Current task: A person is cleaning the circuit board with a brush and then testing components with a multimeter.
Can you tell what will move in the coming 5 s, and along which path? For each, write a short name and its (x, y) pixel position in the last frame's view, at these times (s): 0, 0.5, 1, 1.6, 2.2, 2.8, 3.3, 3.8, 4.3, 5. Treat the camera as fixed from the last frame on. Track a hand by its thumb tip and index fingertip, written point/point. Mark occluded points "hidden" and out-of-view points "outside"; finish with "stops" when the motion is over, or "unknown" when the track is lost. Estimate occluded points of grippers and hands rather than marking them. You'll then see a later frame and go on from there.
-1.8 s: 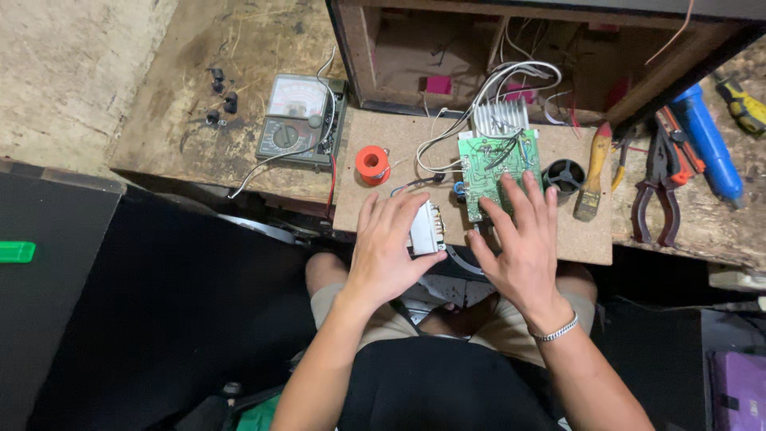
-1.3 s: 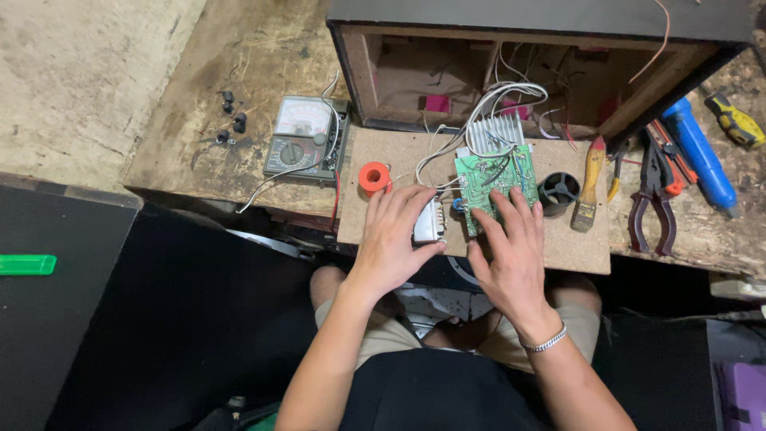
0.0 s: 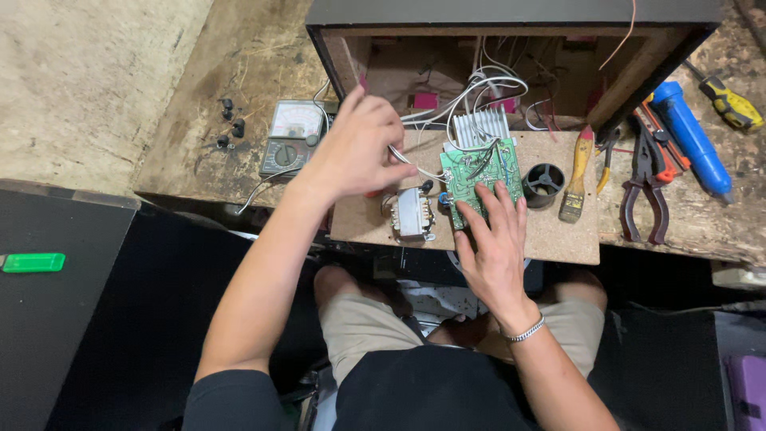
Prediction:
grey metal transformer: (410, 213) (410, 213) (410, 213) (410, 213) (413, 222) (387, 221) (383, 236) (405, 266) (412, 277) (406, 221)
pair of white wires: (399, 153) (382, 117) (361, 95) (505, 240) (559, 274) (536, 276) (495, 286) (455, 321) (450, 319) (469, 293)
left hand: (415, 169)/(396, 152) (395, 107)/(364, 111) (374, 118)/(356, 147) (490, 285)/(498, 280) (411, 259)/(422, 193) (380, 264)/(399, 187) (375, 288)/(395, 193) (403, 320)/(430, 224) (411, 328)/(439, 239) (376, 227)/(424, 200)
right hand: (459, 231)/(458, 205) (457, 224)/(457, 196) (452, 224)/(455, 198) (514, 218)/(516, 205) (639, 231)/(657, 224) (602, 228)/(613, 215) (524, 243)/(513, 237) (460, 272)/(454, 245) (459, 272)/(456, 257) (518, 247)/(521, 244)

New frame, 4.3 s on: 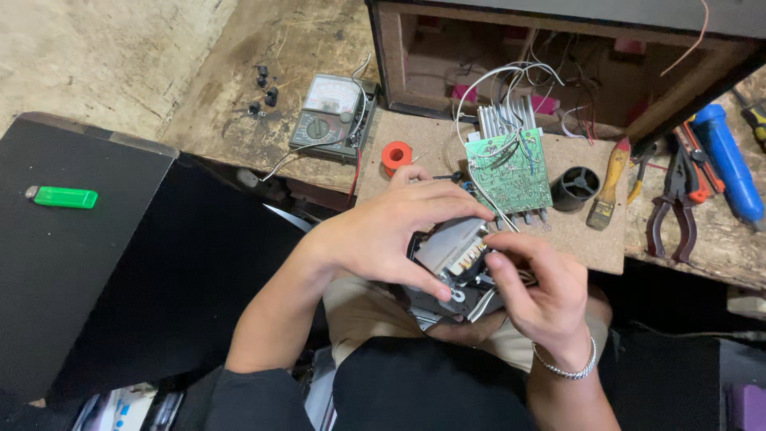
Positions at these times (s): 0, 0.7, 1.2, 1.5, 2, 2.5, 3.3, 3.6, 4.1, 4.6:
grey metal transformer: (456, 255) (438, 207) (429, 197) stops
pair of white wires: (482, 304) (497, 283) (465, 280) (449, 247) (452, 248) (454, 242) (464, 251) (451, 264) (438, 234) (426, 239)
left hand: (451, 304)/(488, 220) (407, 209)/(460, 187) (401, 230)/(403, 218) (452, 254)/(452, 240) (450, 248)/(449, 244) (460, 246)/(459, 246) (461, 268)/(468, 270) (409, 268)/(423, 277) (434, 222)/(397, 189) (446, 212)/(414, 183)
right hand: (498, 257)/(496, 243) (556, 242)/(558, 240) (509, 249)/(506, 244) (460, 263)/(459, 257) (462, 257)/(463, 256) (464, 259)/(471, 261) (490, 248)/(485, 239) (651, 171)/(654, 163) (556, 182)/(587, 145) (548, 183)/(560, 153)

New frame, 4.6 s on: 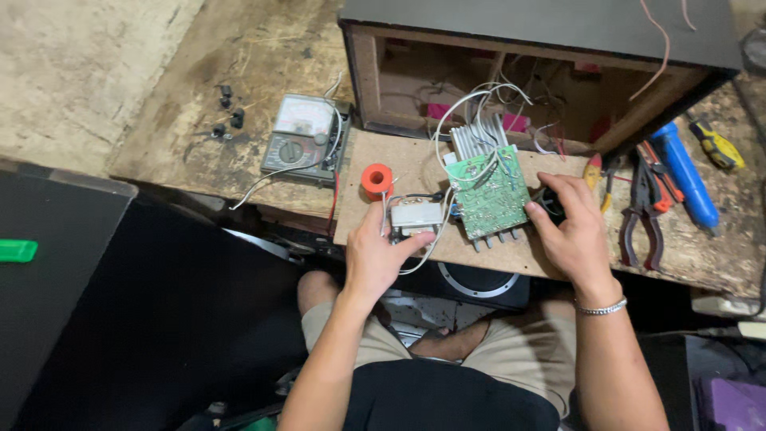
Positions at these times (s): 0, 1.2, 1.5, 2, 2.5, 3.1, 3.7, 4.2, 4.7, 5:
grey metal transformer: (415, 218) (404, 157) stops
pair of white wires: (413, 266) (389, 242) (390, 243) (442, 253) (440, 246) (437, 251) (408, 272) (410, 275) (428, 257) (429, 263)
left hand: (432, 237)/(397, 208) (401, 188)/(383, 148) (396, 177)/(376, 146) (457, 269)/(462, 275) (437, 260)/(446, 255) (432, 262)/(442, 260) (397, 259)/(406, 256) (402, 259)/(408, 250) (428, 260)/(422, 257) (418, 255)/(418, 252)
right hand: (529, 203)/(539, 173) (529, 202)/(540, 174) (530, 203)/(540, 174) (459, 263)/(454, 242) (440, 242)/(438, 237) (440, 248)/(440, 252) (413, 197)/(405, 189) (414, 198)/(414, 199) (425, 250)/(422, 241) (426, 245)/(427, 244)

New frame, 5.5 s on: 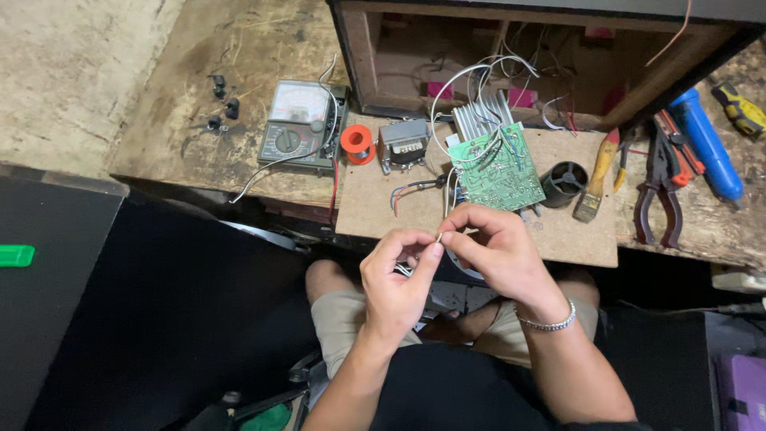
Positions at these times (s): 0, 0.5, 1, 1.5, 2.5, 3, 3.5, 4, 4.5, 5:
pair of white wires: (438, 239) (437, 259) (435, 256) (436, 242) (451, 242) (436, 255) (446, 245) (439, 244) (443, 232) (435, 243)
yellow-handled wire cutters: (622, 164) (622, 164) (622, 164) (622, 164) (622, 164) (627, 158) (631, 153) (669, 153) (586, 262) (499, 278)
left hand: (439, 243)/(433, 238) (437, 251)/(442, 245) (435, 249)/(442, 233) (427, 241)/(423, 240) (450, 245)/(454, 237) (411, 252)/(414, 243) (438, 258)/(445, 248) (440, 254)/(440, 249) (462, 255)/(472, 238) (469, 260)/(467, 250)
right hand: (443, 239)/(443, 241) (441, 244)/(446, 251) (442, 240)/(442, 247) (460, 222)/(453, 226) (470, 225)/(468, 214) (622, 159)/(638, 166) (626, 159)/(660, 165) (713, 158)/(723, 151) (627, 281)/(589, 265) (497, 300)/(486, 276)

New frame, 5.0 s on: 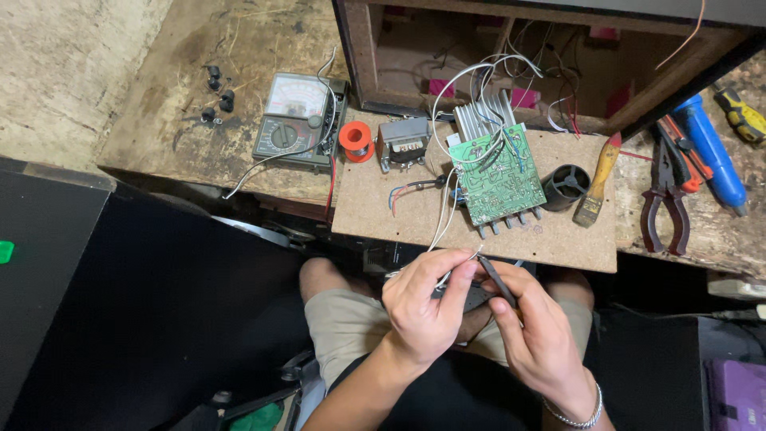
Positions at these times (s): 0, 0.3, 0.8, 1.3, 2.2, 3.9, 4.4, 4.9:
pair of white wires: (433, 245) (427, 250) (450, 244) (447, 239) (409, 284) (420, 249) (422, 249) (406, 258)
yellow-handled wire cutters: (498, 283) (501, 281) (512, 257) (710, 188) (650, 180) stops
orange solder spool: (356, 141) (356, 141) (356, 141) (356, 141) (350, 153) (403, 123) stops
left hand: (468, 264)/(467, 253) (473, 264)/(471, 256) (491, 258)/(489, 250) (441, 251)/(442, 243) (393, 258)/(393, 259) (401, 184)/(396, 181) (389, 186)/(389, 181) (383, 184)/(384, 185)
right hand: (495, 305)/(484, 279) (497, 302)/(486, 275) (518, 264)/(523, 276) (705, 188)/(695, 199) (357, 147)/(332, 133) unknown

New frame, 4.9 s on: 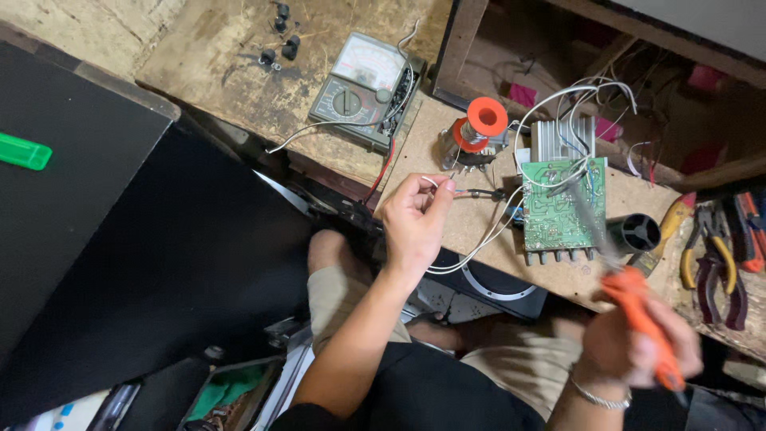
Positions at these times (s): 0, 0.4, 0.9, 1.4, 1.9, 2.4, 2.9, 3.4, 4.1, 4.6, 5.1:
orange-handled soldering iron: (625, 287) (547, 252) (542, 251) (541, 250) (542, 248) (541, 247) (539, 244) (574, 251) outside outside outside
left hand: (449, 183)/(447, 184) (444, 182)/(444, 184) (444, 181)/(443, 181) (445, 179)/(444, 180) (447, 180)/(446, 181) (446, 176)/(447, 172) (448, 173)/(448, 170) (452, 179)/(449, 178) (441, 243)/(435, 233) (432, 245)/(427, 237) (435, 243)/(428, 234)
right hand: (649, 353)/(661, 310) (574, 292)/(576, 264) (571, 290)/(571, 260) (570, 288)/(568, 259) (571, 287)/(568, 258) (569, 288)/(567, 260) (567, 287)/(565, 259) (603, 299)/(600, 265) outside outside outside

